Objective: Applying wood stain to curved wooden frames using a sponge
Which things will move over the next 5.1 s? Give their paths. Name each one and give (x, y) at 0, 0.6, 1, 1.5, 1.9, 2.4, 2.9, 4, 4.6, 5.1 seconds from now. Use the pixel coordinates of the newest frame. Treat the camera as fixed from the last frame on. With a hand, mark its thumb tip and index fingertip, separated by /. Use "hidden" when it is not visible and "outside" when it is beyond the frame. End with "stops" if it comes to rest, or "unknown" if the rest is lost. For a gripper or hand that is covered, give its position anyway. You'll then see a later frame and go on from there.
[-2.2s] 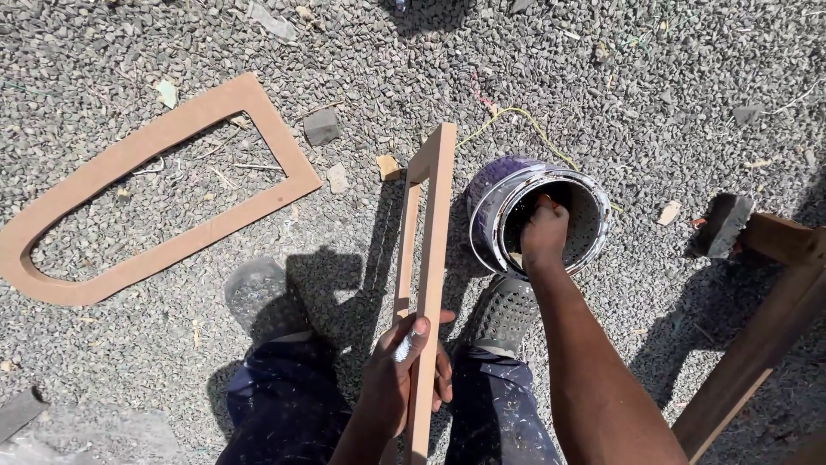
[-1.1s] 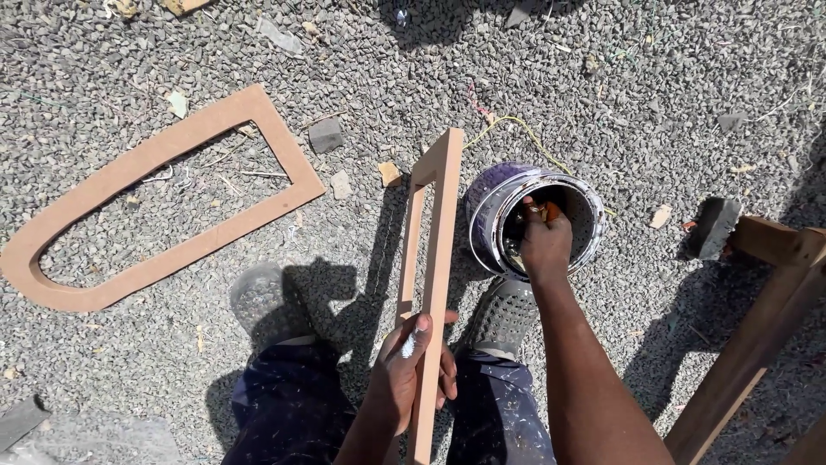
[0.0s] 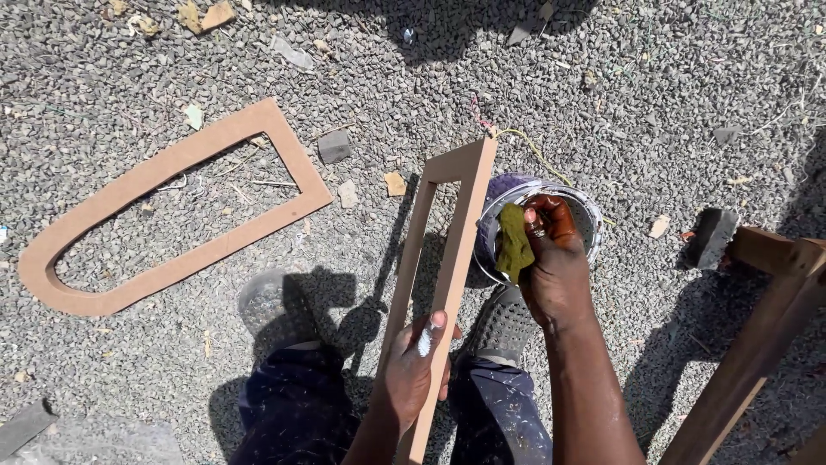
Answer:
curved wooden frame: (445, 291) (448, 300) (456, 303) (460, 305) (453, 298) (440, 301) (441, 299) (446, 302) (428, 291) (411, 291)
yellow-green sponge: (514, 242) (483, 219) (499, 156) (496, 148) (475, 191) (455, 264) (437, 253) (515, 112) (467, 132) (426, 143)
left hand: (441, 322)/(456, 340) (431, 312)/(454, 352) (440, 319)/(447, 360) (442, 319)/(455, 361) (434, 313)/(457, 352) (418, 308)/(448, 344) (421, 310)/(442, 331) (430, 313)/(451, 361) (419, 320)/(426, 351) (406, 347)/(408, 352)
right hand: (523, 225)/(529, 205) (472, 251)/(487, 233) (504, 178)/(505, 165) (498, 169)/(504, 159) (486, 216)/(483, 200) (486, 303)/(460, 271) (477, 273)/(447, 250) (527, 120)/(532, 112) (469, 152)/(477, 141) (437, 164)/(440, 153)

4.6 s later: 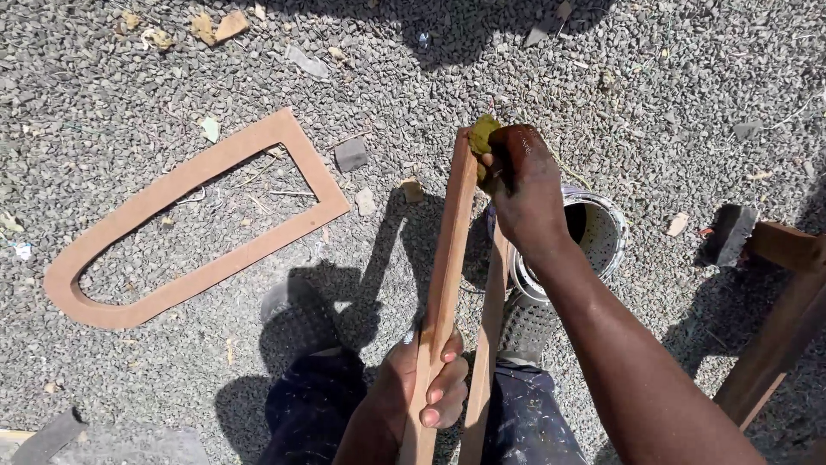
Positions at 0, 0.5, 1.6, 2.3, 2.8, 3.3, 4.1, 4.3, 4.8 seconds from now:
curved wooden frame: (445, 297) (429, 297) (413, 295) (409, 280) (416, 268) (425, 283) (417, 282) (400, 274) (301, 290)
yellow-green sponge: (484, 138) (444, 150) (444, 124) (538, 181) (536, 221) (534, 245) (544, 231) (547, 228) (552, 222)
left hand: (436, 325)/(445, 357) (425, 353)/(426, 358) (412, 346)/(407, 363) (378, 305)/(412, 355) (405, 329)/(439, 364) (461, 371)/(444, 339) (444, 354)/(434, 325) (415, 354)/(419, 307) (302, 306)/(341, 320)
right hand: (486, 158)/(494, 148) (454, 171)/(458, 160) (450, 134)/(458, 126) (545, 182)/(551, 180) (533, 233)/(534, 237) (539, 227)/(539, 210) (564, 216)/(559, 223) (547, 242)/(557, 223) (562, 236)/(570, 215)

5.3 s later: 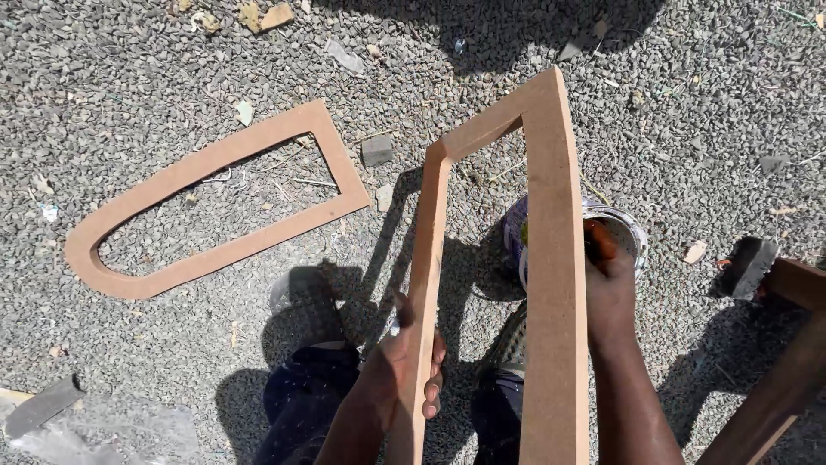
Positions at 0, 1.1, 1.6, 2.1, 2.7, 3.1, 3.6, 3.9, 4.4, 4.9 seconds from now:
curved wooden frame: (423, 291) (425, 297) (425, 300) (422, 302) (455, 308) (457, 307) (451, 307) (448, 311) (449, 311) (490, 320)
yellow-green sponge: hidden (437, 298) (441, 288) (435, 294) (496, 175) (498, 206) (463, 263) (467, 211) (472, 259) (536, 165)
left hand: (387, 300)/(436, 359) (413, 316)/(452, 322) (413, 311)/(452, 322) (409, 316)/(432, 374) (440, 330)/(468, 362) (425, 320)/(447, 379) (442, 327)/(438, 391) (435, 357)/(441, 395) (444, 359)/(440, 399) (477, 348)/(464, 416)
right hand: (564, 253)/(565, 225) (443, 322)/(445, 313) (442, 302)/(444, 299) (437, 308)/(440, 309) (499, 203)/(499, 186) (510, 236)/(515, 212) (469, 286)/(472, 284) (465, 224)/(473, 226) (474, 258)/(479, 263) (530, 198)/(538, 176)

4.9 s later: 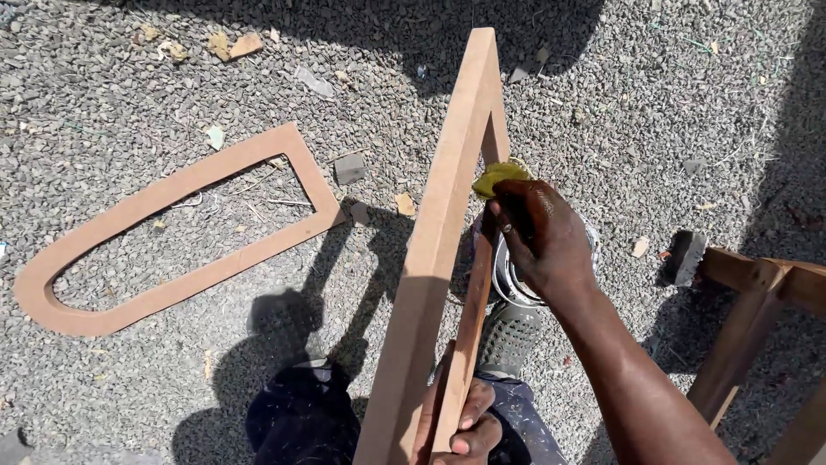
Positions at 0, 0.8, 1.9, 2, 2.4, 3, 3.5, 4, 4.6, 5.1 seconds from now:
curved wooden frame: (470, 325) (445, 289) (414, 328) (421, 316) (412, 285) (349, 263) (380, 277) (398, 275) (423, 262) (433, 278)
yellow-green sponge: (499, 180) (497, 195) (421, 311) (424, 329) (488, 294) (573, 249) (398, 171) (411, 205) (463, 138) (452, 194)
left hand: (460, 355)/(453, 419) (411, 391)/(439, 393) (412, 332)/(412, 398) (414, 339)/(418, 397) (396, 334)/(408, 371) (313, 294)/(356, 312) (345, 287)/(386, 312) (375, 294)/(400, 314) (392, 285)/(434, 309) (415, 319)/(410, 303)
right hand: (497, 210)/(502, 190) (503, 227)/(491, 205) (432, 332)/(433, 318) (439, 349)/(438, 337) (437, 217)/(428, 201) (589, 252)/(587, 251) (404, 194)/(415, 190) (407, 224)/(421, 226) (470, 132)/(473, 125) (449, 235)/(457, 223)

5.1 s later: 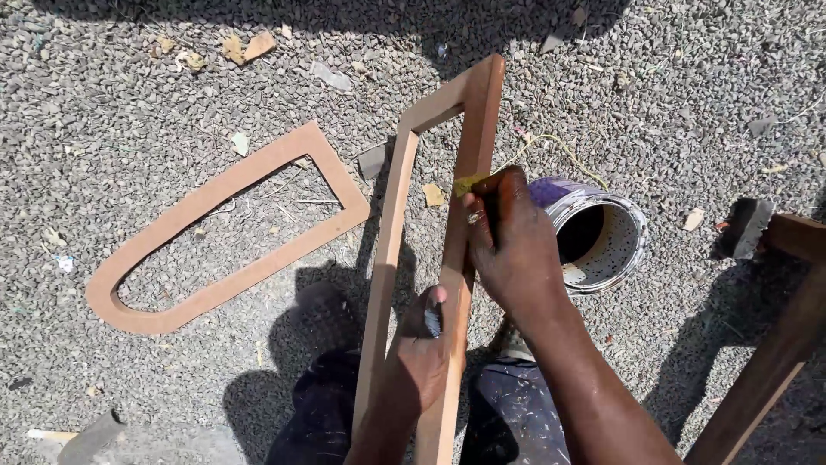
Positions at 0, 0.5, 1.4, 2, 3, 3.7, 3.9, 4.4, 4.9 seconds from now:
curved wooden frame: (456, 271) (455, 279) (458, 265) (463, 254) (463, 263) (478, 269) (480, 271) (493, 270) (496, 272)
yellow-green sponge: (469, 187) (466, 231) hidden hidden hidden (562, 245) (572, 235) (531, 193) (504, 163)
left hand: (438, 312)/(432, 296) (460, 319)/(454, 300) (434, 295)/(467, 319) (442, 288)/(476, 307) (451, 287)/(478, 277) (445, 310)/(516, 331) (443, 316)/(509, 336) (463, 324)/(475, 331) (462, 325)/(484, 342)
right hand: (466, 230)/(475, 218) (468, 266)/(473, 261) (549, 230)/(563, 220) (548, 222)/(544, 219) (573, 224)/(564, 224) (570, 255)/(579, 238) (585, 243)/(592, 226) (521, 225)/(537, 205) (500, 189)/(516, 191)

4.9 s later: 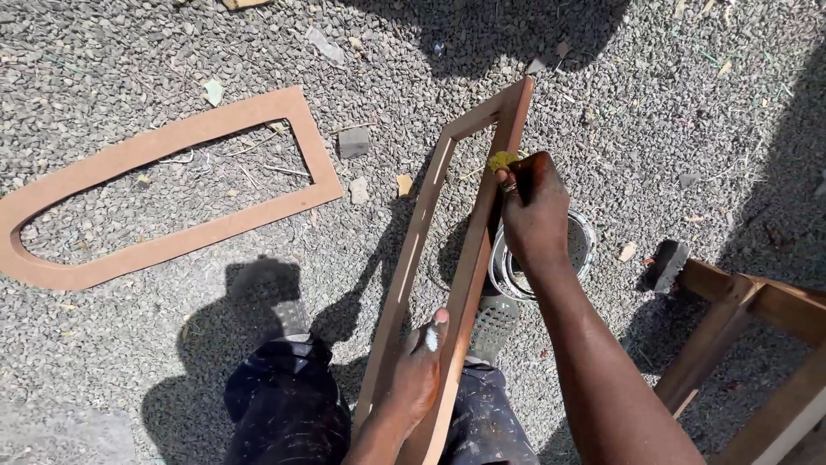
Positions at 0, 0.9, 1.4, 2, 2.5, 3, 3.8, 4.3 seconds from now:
curved wooden frame: (471, 271) (451, 264) (442, 264) (446, 259) (446, 258) (447, 257) (369, 254) (385, 269)
yellow-green sponge: (502, 163) (500, 162) (450, 206) (451, 200) (500, 127) (486, 158) (442, 183) (362, 214)
left hand: (436, 320)/(449, 340) (437, 331)/(410, 326) (398, 327)/(403, 327) (397, 318)/(401, 337) (397, 322)/(397, 335) (401, 322)/(405, 329) (317, 320)/(402, 315) (373, 347)/(393, 352)
right hand: (495, 188)/(509, 192) (503, 177)/(496, 169) (459, 249)/(448, 224) (468, 239)/(454, 219) (513, 160)/(501, 146) (501, 189)/(487, 170) (459, 184)/(456, 168) (367, 229)/(368, 217)

